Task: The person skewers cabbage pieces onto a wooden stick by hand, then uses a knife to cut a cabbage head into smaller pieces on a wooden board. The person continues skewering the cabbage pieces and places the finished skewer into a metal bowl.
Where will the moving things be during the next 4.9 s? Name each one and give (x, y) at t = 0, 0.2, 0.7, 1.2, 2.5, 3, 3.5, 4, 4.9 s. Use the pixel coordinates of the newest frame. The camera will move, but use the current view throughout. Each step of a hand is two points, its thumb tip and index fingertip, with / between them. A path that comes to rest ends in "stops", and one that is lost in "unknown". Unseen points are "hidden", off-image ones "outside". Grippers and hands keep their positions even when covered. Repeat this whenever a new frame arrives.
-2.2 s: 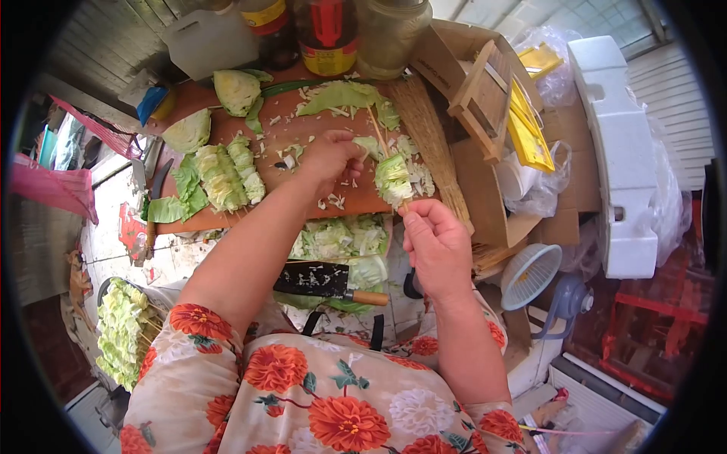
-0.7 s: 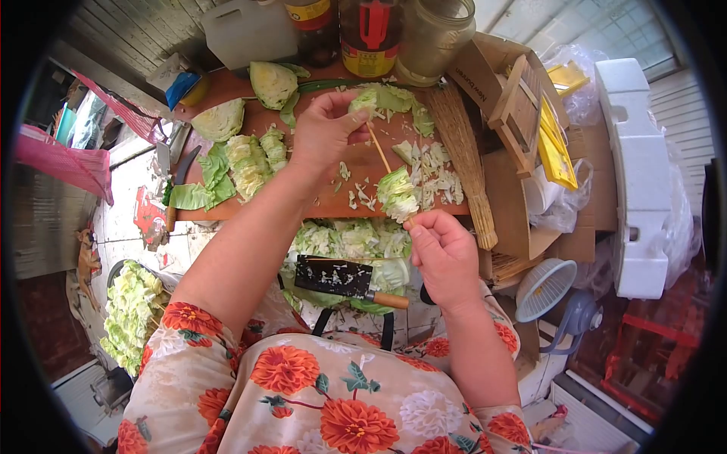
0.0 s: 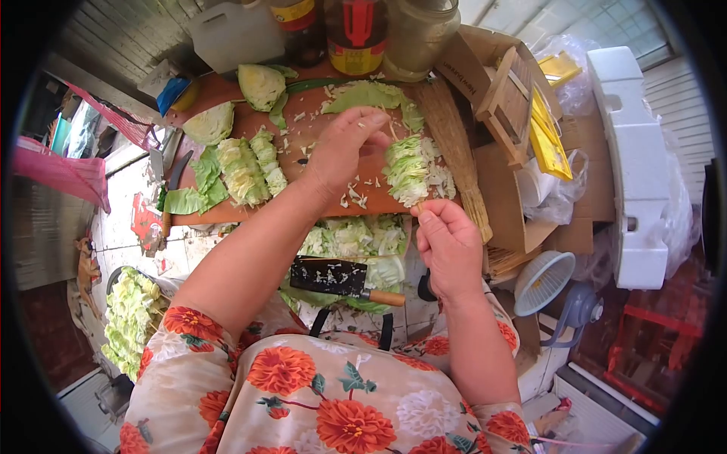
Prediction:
wooden skewer with cabbage: (408, 179) (430, 177) (437, 171) (406, 180) (405, 165) (392, 168) stops
small chunk of cabbage leaves: (404, 152) (430, 149) (436, 146) (401, 156) hidden hidden hidden hidden hidden
bunch of cabbage skewers: (241, 171) (241, 171) (241, 171) (241, 171) (241, 171) (235, 169) (174, 197) (108, 339) (127, 316)
left hand: (378, 119)/(383, 122) (373, 117)/(371, 119) (394, 157)/(384, 147) (369, 106)/(363, 95) (243, 128)/(224, 118) (255, 169)/(233, 169) (205, 186)/(191, 177) (117, 315)/(104, 318) (125, 295)/(113, 285)
right hand: (424, 214)/(416, 212) (441, 209)/(435, 207) (452, 206)/(445, 204) (424, 217)/(417, 217) (414, 195)/(410, 196) (412, 206)/(422, 186) (375, 238)/(375, 208) (362, 289)/(358, 262) (357, 293)/(353, 269)

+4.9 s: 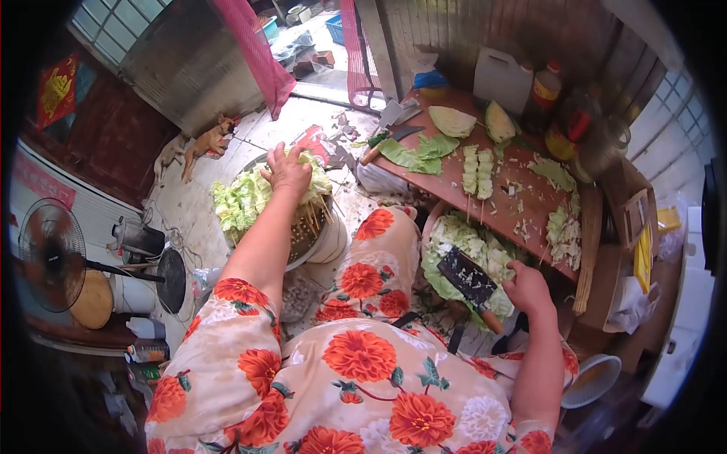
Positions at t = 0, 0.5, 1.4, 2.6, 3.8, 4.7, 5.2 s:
pair of cabbage skewers: (478, 173) (478, 173) (478, 167) (262, 175) hidden hidden hidden
cabbage wedge: (499, 123) (499, 123) (499, 123) (499, 123) (499, 123) (505, 132) (506, 138)
left hand: (308, 166)/(302, 151) (307, 162)/(302, 155) (498, 183)/(475, 146) (275, 175)/(242, 162) (454, 132)/(450, 117) (505, 138)/(492, 131) (504, 153)/(495, 131)
right hand: (510, 283)/(512, 268) (505, 285)/(507, 270) (502, 285)/(507, 271) (482, 296)/(484, 279) (489, 287)/(493, 275) (503, 287)/(507, 280) (493, 273)/(496, 266)

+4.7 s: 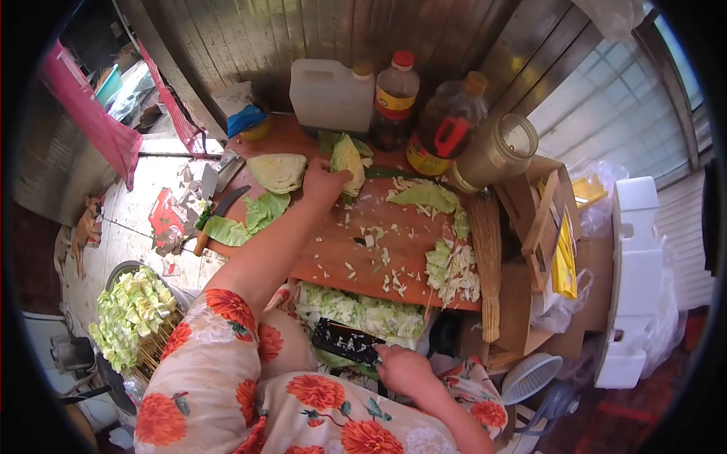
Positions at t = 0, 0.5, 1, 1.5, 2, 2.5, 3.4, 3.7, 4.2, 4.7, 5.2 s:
cabbage wedge: (348, 165) (350, 173) (351, 196) (346, 258) (340, 255) (340, 255) (341, 256) (342, 253) (303, 219) stops
pale cabbage heart: hidden hidden hidden hidden hidden hidden (350, 252) (371, 246) (345, 262) (357, 268) (349, 264)
left hand: (348, 175)/(330, 167) (350, 196)/(333, 167) (335, 203)/(341, 189) (334, 249)/(342, 248) (333, 268)/(341, 241) (336, 265)/(341, 240) (333, 261)/(338, 240) (332, 255)/(332, 235) (285, 226)/(274, 199) (356, 274)/(359, 251) (349, 268)/(351, 252)
right hand: (382, 367)/(385, 355) (364, 358)/(367, 346) (363, 350)/(365, 337) (352, 282)/(358, 262) (341, 271)/(348, 253) (344, 269)/(351, 251) (357, 261)/(359, 246) (383, 252)/(382, 238) (350, 285)/(343, 269) (380, 363)/(384, 349) (397, 370)/(398, 359)

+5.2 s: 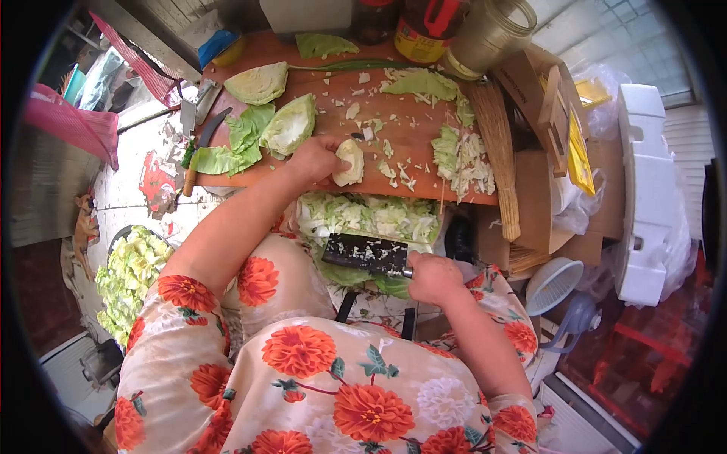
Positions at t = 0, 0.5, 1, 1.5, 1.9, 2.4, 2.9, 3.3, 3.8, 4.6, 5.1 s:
pale cabbage heart: (349, 162) (350, 161) (351, 162) (350, 160) (353, 152) (353, 150) (355, 150) (353, 151) (361, 149) (349, 154) (348, 155)
cleaver with wooden handle: (367, 253) (374, 177) (369, 175) (368, 155) (380, 157) (367, 171) (362, 154) (393, 148) (368, 166) (365, 153) (354, 170)
left hand: (350, 166)/(349, 149) (351, 164)/(349, 151) (351, 165)/(348, 153) (355, 165)/(352, 153) (349, 151)/(344, 125) (351, 146)/(337, 134) (352, 146)/(338, 135) (346, 149)/(334, 144) (353, 150)/(343, 162) (345, 160)/(332, 158) (341, 159)/(333, 158)
right hand: (418, 278)/(418, 265) (378, 247)/(384, 244) (376, 245)/(383, 243) (365, 217)/(370, 220) (382, 225)/(393, 222) (391, 240)/(403, 236) (385, 216)/(395, 209) (391, 208)/(401, 206) (387, 236)/(397, 232) (377, 215)/(386, 211) (376, 238)/(386, 232)

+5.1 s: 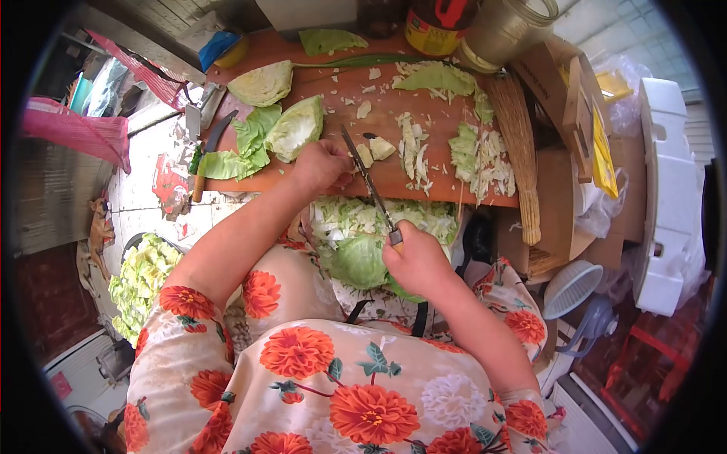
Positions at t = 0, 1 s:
pale cabbage heart: (359, 158) (404, 138)
cleaver with wooden handle: (366, 174) (383, 142)
left hand: (353, 162)/(345, 161) (357, 198)/(355, 186)
right hand: (389, 248)/(400, 241) (402, 211)/(412, 205)

